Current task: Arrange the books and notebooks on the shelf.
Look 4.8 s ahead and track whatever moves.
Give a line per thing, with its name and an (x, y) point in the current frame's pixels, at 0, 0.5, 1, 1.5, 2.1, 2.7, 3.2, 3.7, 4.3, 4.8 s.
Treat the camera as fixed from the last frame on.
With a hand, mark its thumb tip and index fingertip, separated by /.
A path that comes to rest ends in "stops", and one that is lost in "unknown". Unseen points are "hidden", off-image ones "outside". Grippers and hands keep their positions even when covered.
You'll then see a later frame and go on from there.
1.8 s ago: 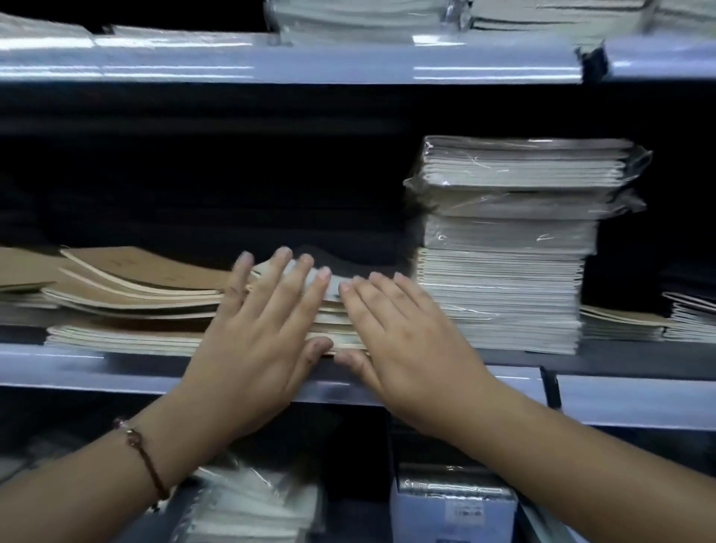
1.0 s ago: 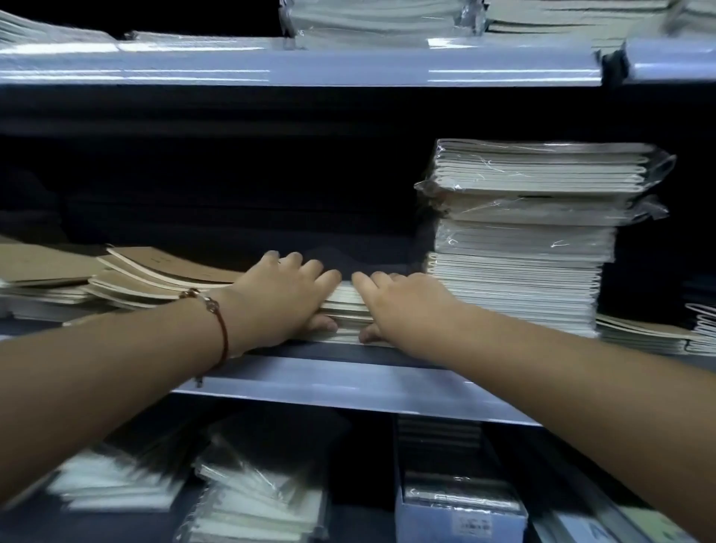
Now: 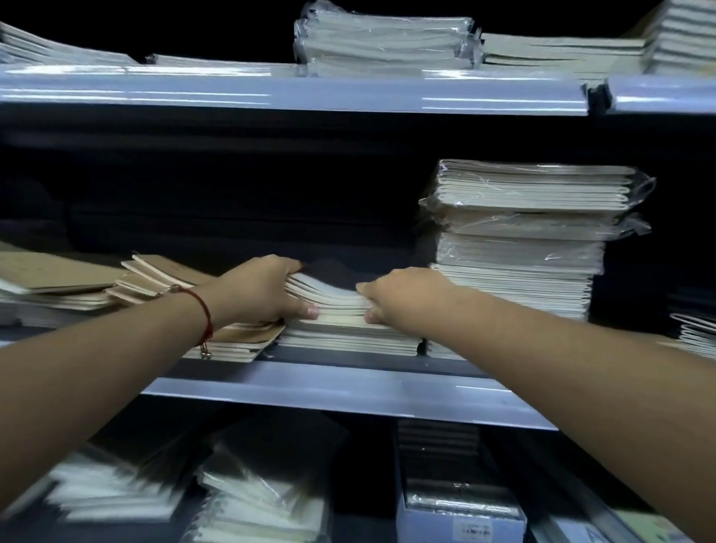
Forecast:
stack of brown kraft notebooks: (173, 286) (173, 286) (173, 286) (173, 286) (173, 286) (168, 300) (163, 296) (168, 306) (180, 305) (180, 303)
left hand: (322, 314)/(305, 268) (324, 317)/(296, 257) (310, 311)/(284, 256) (301, 297)/(293, 285) (179, 346)/(189, 300) (219, 314)/(217, 258) (184, 300)/(175, 243) (177, 321)/(192, 254) (182, 294)/(180, 256) (170, 289)/(176, 241)
right hand: (367, 308)/(364, 286) (368, 317)/(367, 282) (366, 323)/(364, 273) (354, 317)/(357, 273) (284, 347)/(300, 298) (208, 317)/(221, 258) (235, 307)/(222, 270) (230, 329)/(234, 272) (226, 294)/(240, 290) (233, 291)/(237, 285)

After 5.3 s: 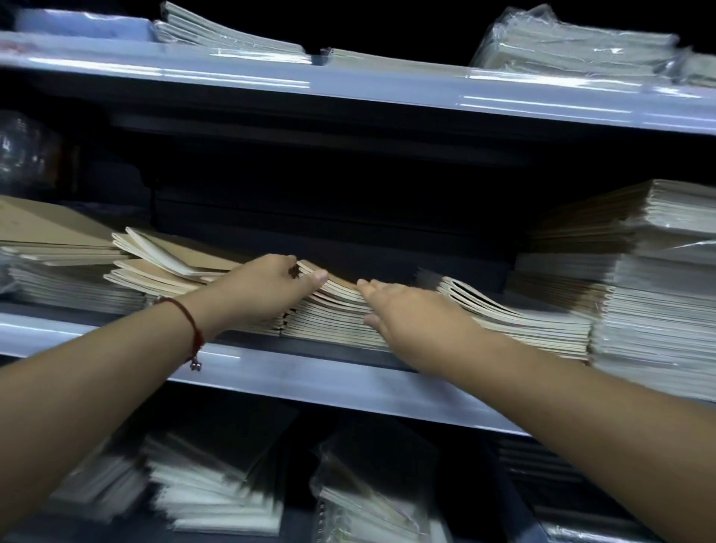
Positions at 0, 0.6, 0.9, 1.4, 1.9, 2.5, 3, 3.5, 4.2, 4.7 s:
stack of brown kraft notebooks: (179, 269) (179, 269) (179, 269) (179, 269) (173, 277) (188, 287) (186, 289) (220, 293) stops
left hand: (325, 276)/(297, 260) (318, 281)/(296, 245) (319, 308)/(332, 250) (311, 308)/(315, 250) (136, 294)/(124, 258) (170, 277)/(120, 201) (166, 281)/(162, 233) (204, 268)/(200, 229) (212, 266)/(191, 230) (216, 282)/(211, 232)
right hand: (366, 310)/(358, 272) (390, 306)/(356, 274) (384, 329)/(352, 300) (383, 329)/(355, 303) (155, 316)/(117, 242) (240, 299)/(217, 284) (240, 303)/(181, 264) (247, 319)/(245, 272) (222, 285)/(214, 246) (256, 286)/(245, 270)

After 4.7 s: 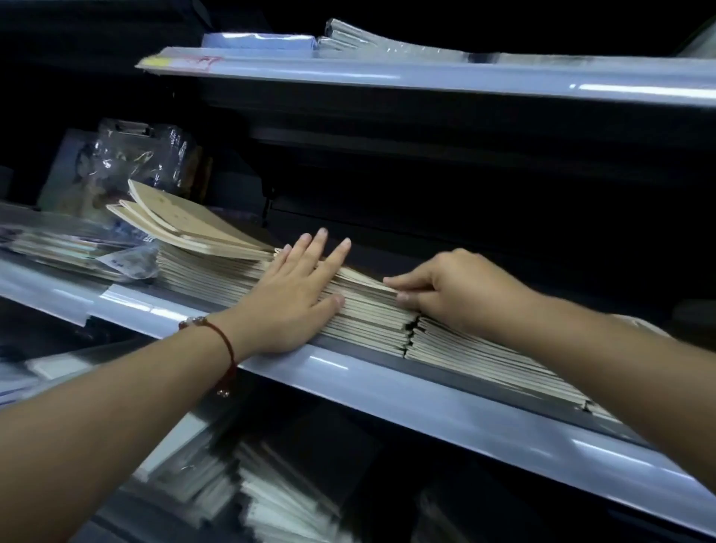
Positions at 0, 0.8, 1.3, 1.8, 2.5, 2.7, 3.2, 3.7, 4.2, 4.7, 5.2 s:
stack of brown kraft notebooks: (352, 305) (344, 304) (339, 302) (329, 298) (280, 276) stops
stack of tan kraft notebooks: (204, 244) (204, 244) (204, 244) (204, 244) (196, 250) (196, 248) (207, 256) (206, 260) (211, 261) (211, 260) (222, 263)
left hand: (342, 289)/(345, 236) (309, 262)/(287, 232) (332, 295)/(325, 248) (317, 330)/(325, 282) (234, 251)/(168, 202) (254, 265)/(199, 211) (189, 218)/(151, 189) (184, 220)/(171, 201) (217, 248)/(188, 206) (213, 255)/(184, 212) (62, 432)/(67, 382)
right hand: (392, 297)/(378, 279) (421, 284)/(400, 290) (380, 325)/(363, 292) (383, 327)/(341, 301) (252, 370)/(247, 296) (203, 293)/(203, 215) (230, 281)/(220, 232) (220, 285)/(213, 249) (239, 303)/(212, 263) (220, 286)/(212, 262) (162, 425)/(172, 374)

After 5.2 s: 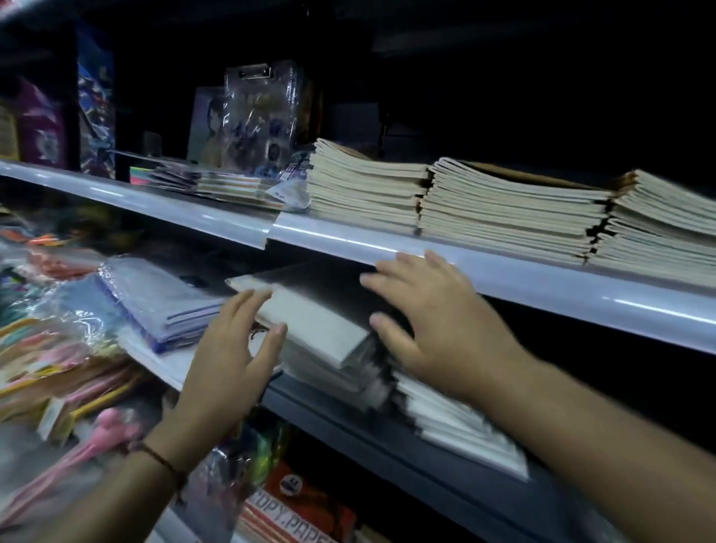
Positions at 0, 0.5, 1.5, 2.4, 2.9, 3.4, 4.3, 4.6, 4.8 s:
stack of large plastic-wrapped notebooks: (319, 336) (306, 331) (330, 331) (317, 335) (307, 327) (318, 335) (327, 331) (306, 331) (315, 333)
left hand: (285, 322)/(274, 288) (259, 279)/(235, 272) (278, 293)/(276, 293) (266, 286)/(256, 306) (281, 297)/(271, 303) (288, 300)/(285, 306) (315, 355)/(326, 311) (293, 303)/(285, 286) (301, 283)/(290, 289)
right hand: (373, 315)/(363, 278) (310, 338)/(374, 323) (352, 328)/(384, 326) (346, 330)/(348, 339) (333, 312)/(335, 326) (345, 309)/(359, 332) (327, 368)/(324, 324) (321, 306)/(364, 298) (352, 304)/(343, 327)

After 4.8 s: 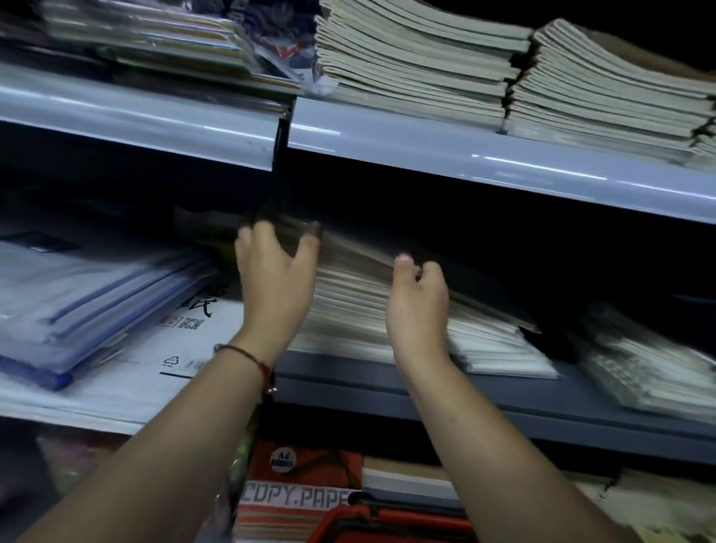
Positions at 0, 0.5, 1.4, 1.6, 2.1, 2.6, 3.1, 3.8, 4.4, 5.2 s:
stack of small dark-covered notebooks: (494, 330) (494, 330) (494, 330) (494, 330) (494, 330) (494, 330) (494, 330) (494, 330) (476, 318) (467, 307)
left hand: (310, 225)/(286, 237) (316, 254)/(272, 208) (311, 266)/(294, 213) (255, 212)/(271, 232) (290, 217)/(270, 207) (284, 249)/(276, 242) (315, 283)/(269, 264) (345, 326)/(292, 285) (491, 371)/(451, 308) (481, 349)/(461, 344)
right hand: (406, 246)/(402, 278) (395, 267)/(405, 273) (390, 282)/(425, 243) (427, 257)/(414, 275) (425, 252)/(409, 282) (436, 267)/(402, 275) (431, 302)/(430, 295) (465, 328)/(464, 306) (537, 319)/(509, 331) (506, 332)/(514, 316)

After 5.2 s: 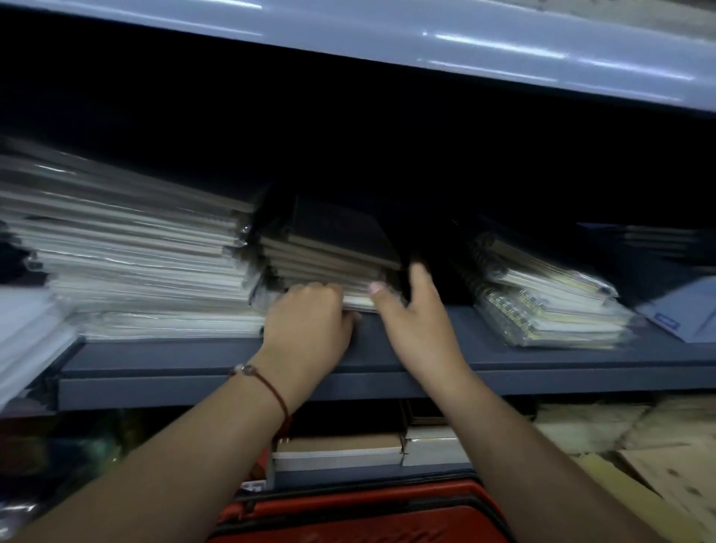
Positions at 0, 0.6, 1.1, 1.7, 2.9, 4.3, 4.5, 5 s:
stack of small wrapped spiral notebooks: (546, 291) (546, 291) (546, 291) (546, 291) (539, 288) (556, 300) (561, 298) (552, 296)
left hand: (355, 304)/(336, 303) (383, 319)/(366, 256) (370, 317)/(358, 264) (366, 329)/(346, 287) (567, 339)/(493, 283) (594, 346)/(526, 261) (585, 341)/(528, 267) (580, 304)/(513, 241)
right hand: (373, 280)/(390, 261) (384, 302)/(401, 295) (374, 310)/(379, 299) (377, 312)/(376, 283) (600, 355)/(567, 316) (618, 299)/(623, 270) (602, 321)/(630, 288) (624, 296)/(622, 295)

